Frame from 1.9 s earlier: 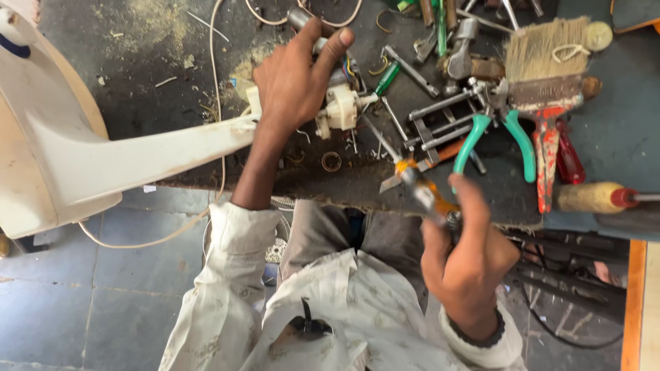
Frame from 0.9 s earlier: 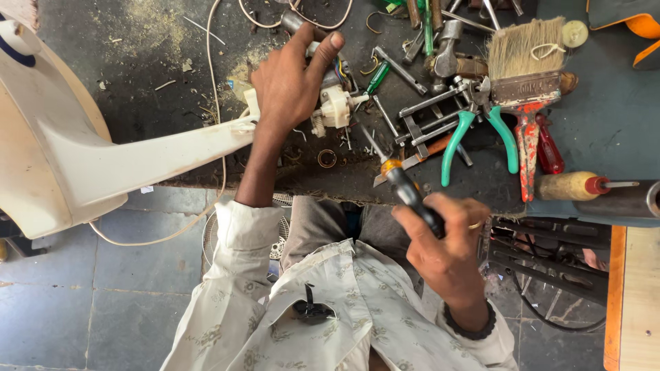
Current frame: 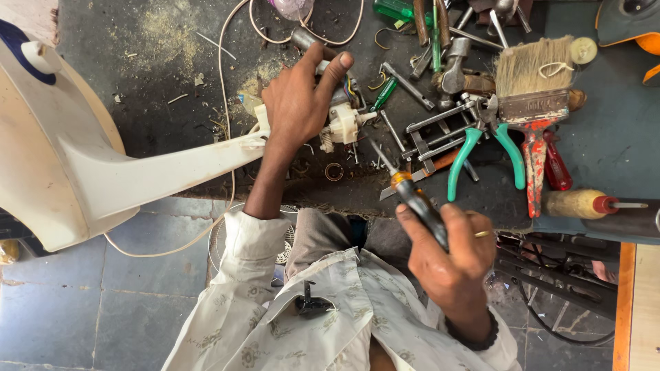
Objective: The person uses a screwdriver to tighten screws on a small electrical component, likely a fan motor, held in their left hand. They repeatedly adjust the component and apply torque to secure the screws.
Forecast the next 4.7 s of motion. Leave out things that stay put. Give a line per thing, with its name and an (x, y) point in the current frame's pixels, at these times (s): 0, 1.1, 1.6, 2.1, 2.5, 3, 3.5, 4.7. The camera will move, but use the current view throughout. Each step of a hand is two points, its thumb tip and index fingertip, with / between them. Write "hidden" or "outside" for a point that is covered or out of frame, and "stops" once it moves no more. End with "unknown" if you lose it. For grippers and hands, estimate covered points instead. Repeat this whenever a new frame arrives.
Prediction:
black and orange screwdriver: (405, 187) (409, 182) (403, 184) (403, 183) (401, 185) (410, 181) (407, 181) (421, 156)
right hand: (413, 220)/(407, 208) (411, 220)/(431, 206) (405, 220)/(416, 200) (402, 224)/(427, 197) (405, 217)/(428, 202) (420, 205)/(446, 196) (411, 204)/(434, 197) (430, 167)/(466, 142)

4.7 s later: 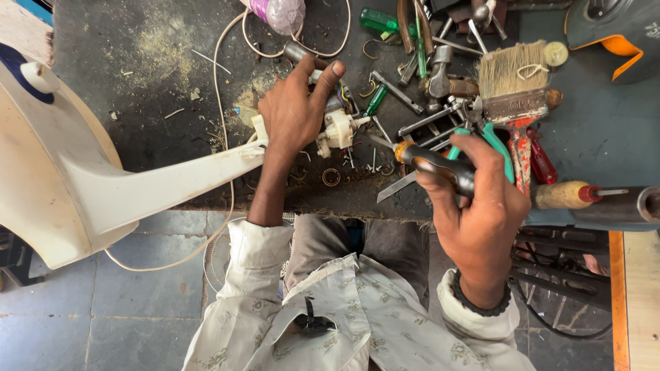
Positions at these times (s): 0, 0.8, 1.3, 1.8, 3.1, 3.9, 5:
black and orange screwdriver: (416, 158) (405, 179) (400, 178) (403, 175) (415, 166) (404, 173) (408, 180)
left hand: (341, 68)/(326, 74) (341, 63)/(325, 69) (341, 63)/(325, 70) (341, 61)/(325, 69) (337, 56)/(318, 63) stops
right hand: (425, 167)/(457, 143) (411, 218)/(422, 191) (403, 215)/(421, 187) (410, 210)/(414, 180) (435, 180)/(445, 156) (410, 183)/(419, 163) (472, 222)/(445, 238)

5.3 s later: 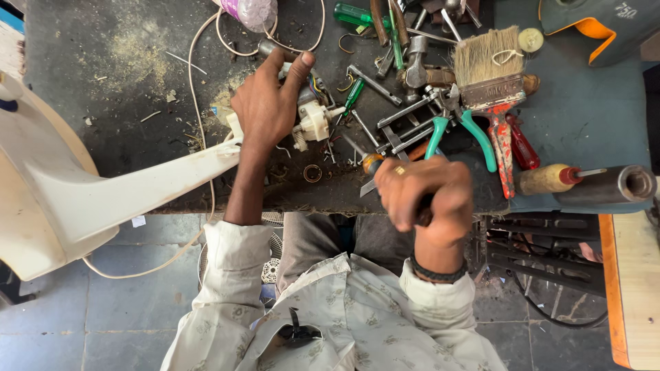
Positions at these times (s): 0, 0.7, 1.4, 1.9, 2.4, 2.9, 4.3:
black and orange screwdriver: (378, 168) (364, 170) (362, 178) (372, 175) (389, 177) (380, 182) (383, 180)
right hand: (427, 209)/(408, 223) (462, 186)/(397, 221) (414, 245)/(397, 207) (384, 199)/(411, 186) (404, 201)/(419, 180) (395, 209)/(403, 190) (402, 212)/(420, 196)

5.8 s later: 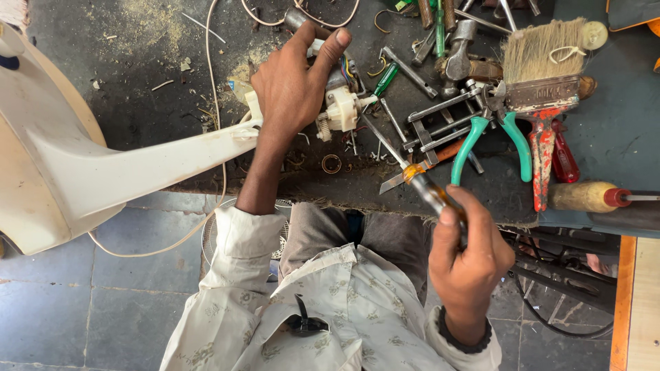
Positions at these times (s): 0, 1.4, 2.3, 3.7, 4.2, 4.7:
black and orange screwdriver: (418, 179) (407, 184) (405, 183) (413, 180) (411, 180) (402, 185)
right hand: (444, 210)/(464, 194) (407, 227)/(446, 193) (405, 222)/(431, 210) (434, 215)/(460, 187) (418, 222)/(453, 190) (402, 237)/(411, 223)

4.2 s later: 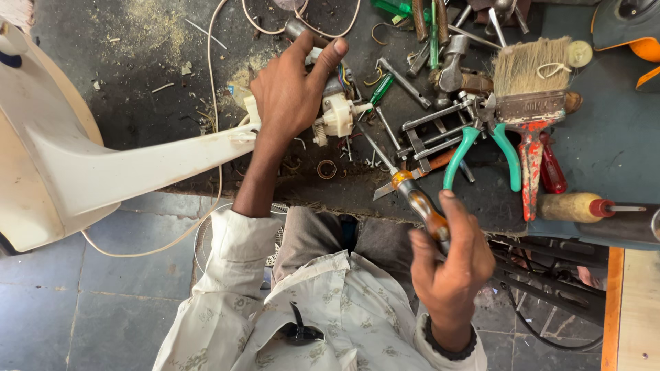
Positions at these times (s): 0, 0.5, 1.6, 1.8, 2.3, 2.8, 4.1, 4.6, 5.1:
right hand: (413, 228)/(447, 197) (397, 243)/(406, 229) (412, 232)/(404, 226) (410, 229)/(405, 221) (411, 236)/(418, 229) (396, 238)/(419, 224) (419, 233)/(436, 216) (416, 230)/(443, 200) (404, 239)/(432, 210)

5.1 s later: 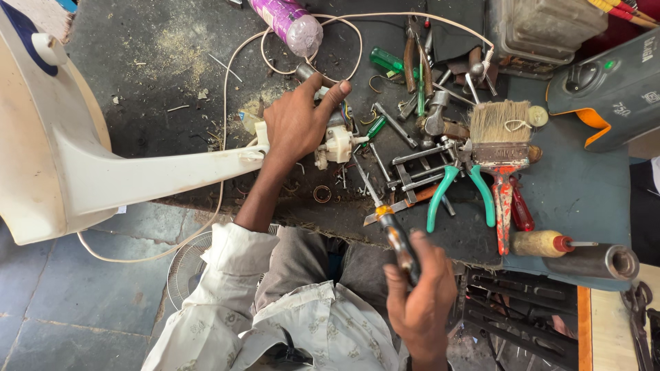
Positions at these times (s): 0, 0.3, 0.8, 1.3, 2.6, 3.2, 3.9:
right hand: (393, 261)/(418, 235) (407, 256)/(438, 246) (415, 251)/(434, 235) (409, 252)/(434, 231) (402, 257)/(405, 242) (402, 257)/(419, 245) (386, 264)/(390, 255)

